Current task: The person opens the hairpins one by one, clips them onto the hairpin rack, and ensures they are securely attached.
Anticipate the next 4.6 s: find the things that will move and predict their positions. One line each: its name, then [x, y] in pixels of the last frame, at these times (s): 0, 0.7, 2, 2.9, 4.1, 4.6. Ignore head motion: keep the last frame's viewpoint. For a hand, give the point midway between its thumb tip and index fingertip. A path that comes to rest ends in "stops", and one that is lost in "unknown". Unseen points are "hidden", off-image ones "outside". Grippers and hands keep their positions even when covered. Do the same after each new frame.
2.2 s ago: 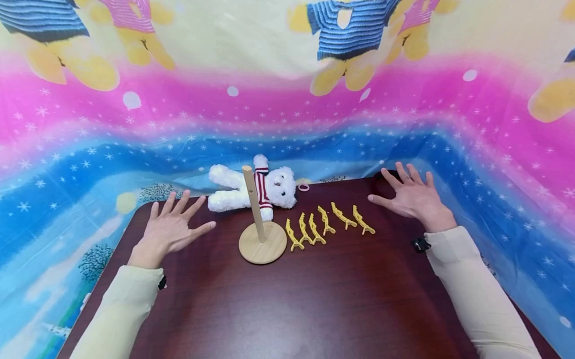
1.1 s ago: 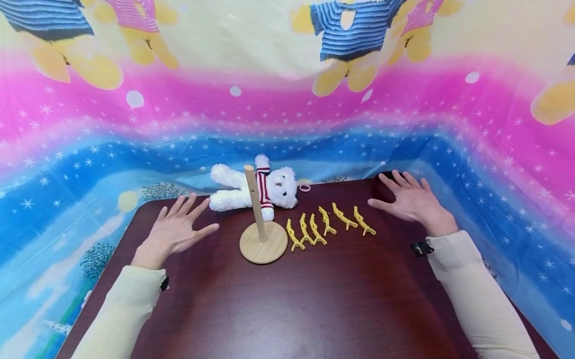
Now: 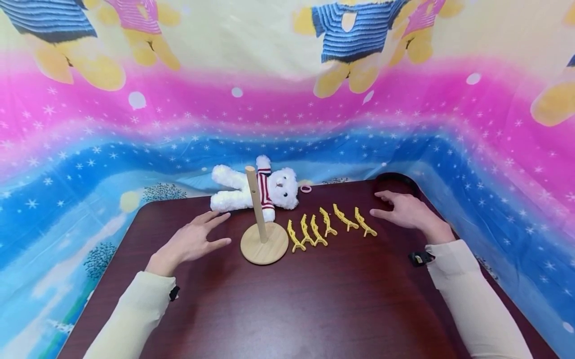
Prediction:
yellow hair clip: [364, 222] [364, 222] [362, 221] [361, 220] [360, 214] [351, 212]
left hand: [231, 228] [240, 241] [254, 256] [258, 261] unknown
right hand: [376, 203] [373, 218] [370, 232] [371, 235] [373, 224] [361, 220]

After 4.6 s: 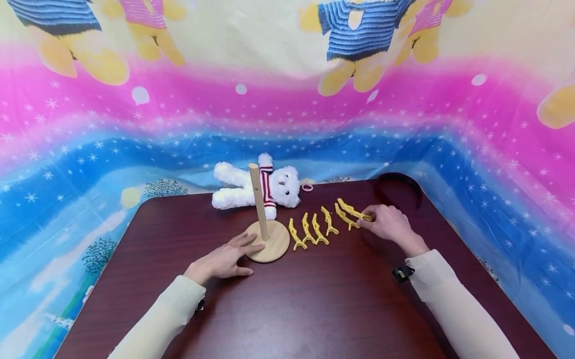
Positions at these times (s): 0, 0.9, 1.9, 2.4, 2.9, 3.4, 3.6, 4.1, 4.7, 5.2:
yellow hair clip: [353, 211] [327, 218] [299, 228] [285, 230] [274, 232] [268, 231] stops
right hand: [363, 220] [339, 225] [316, 234] [303, 234] [291, 235] [284, 233] stops

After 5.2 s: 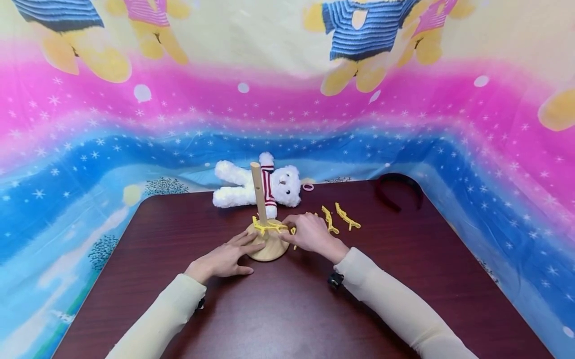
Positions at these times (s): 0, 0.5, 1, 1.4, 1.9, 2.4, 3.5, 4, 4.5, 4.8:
yellow hair clip: [347, 216] [347, 216] [347, 216] [347, 216] [347, 216] [344, 215] [343, 216] [342, 213] [334, 212] [325, 211]
right hand: [284, 231] [296, 226] [318, 218] [331, 218] [346, 217] [352, 223] [355, 228] [353, 221] [346, 218] [337, 218]

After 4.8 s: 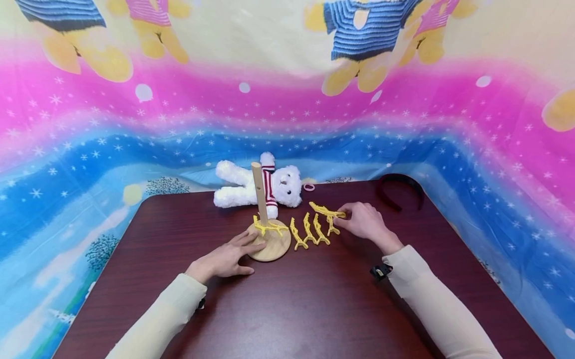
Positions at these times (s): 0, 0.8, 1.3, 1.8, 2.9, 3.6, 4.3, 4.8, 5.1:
yellow hair clip: [326, 211] [300, 219] [288, 223] [276, 222] [265, 220] [268, 217] stops
right hand: [338, 218] [315, 226] [304, 229] [295, 228] [284, 227] [283, 223] [292, 219] [307, 217] [315, 216]

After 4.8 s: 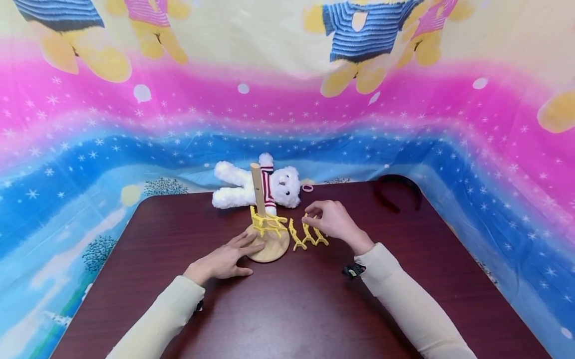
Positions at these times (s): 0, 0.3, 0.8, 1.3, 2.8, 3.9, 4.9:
yellow hair clip: [327, 216] [327, 216] [327, 216] [328, 218] [328, 219] [325, 212] [304, 210]
right hand: [306, 217] [314, 217] [322, 220] [330, 228] [339, 234] [333, 220] [315, 220]

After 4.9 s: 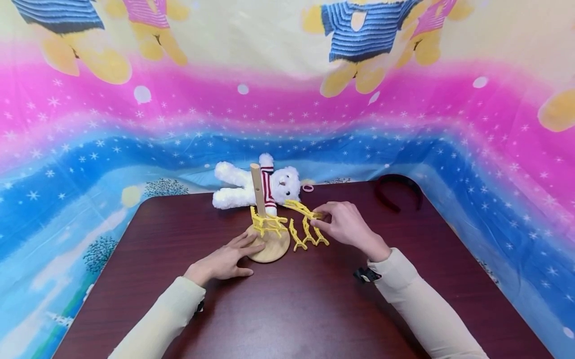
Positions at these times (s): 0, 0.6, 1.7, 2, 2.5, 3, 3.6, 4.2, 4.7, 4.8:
yellow hair clip: [303, 209] [287, 210] [268, 212] stops
right hand: [315, 220] [302, 219] [283, 218] [282, 219] [278, 219] [278, 218] [279, 218] [299, 218] [316, 224] [318, 226]

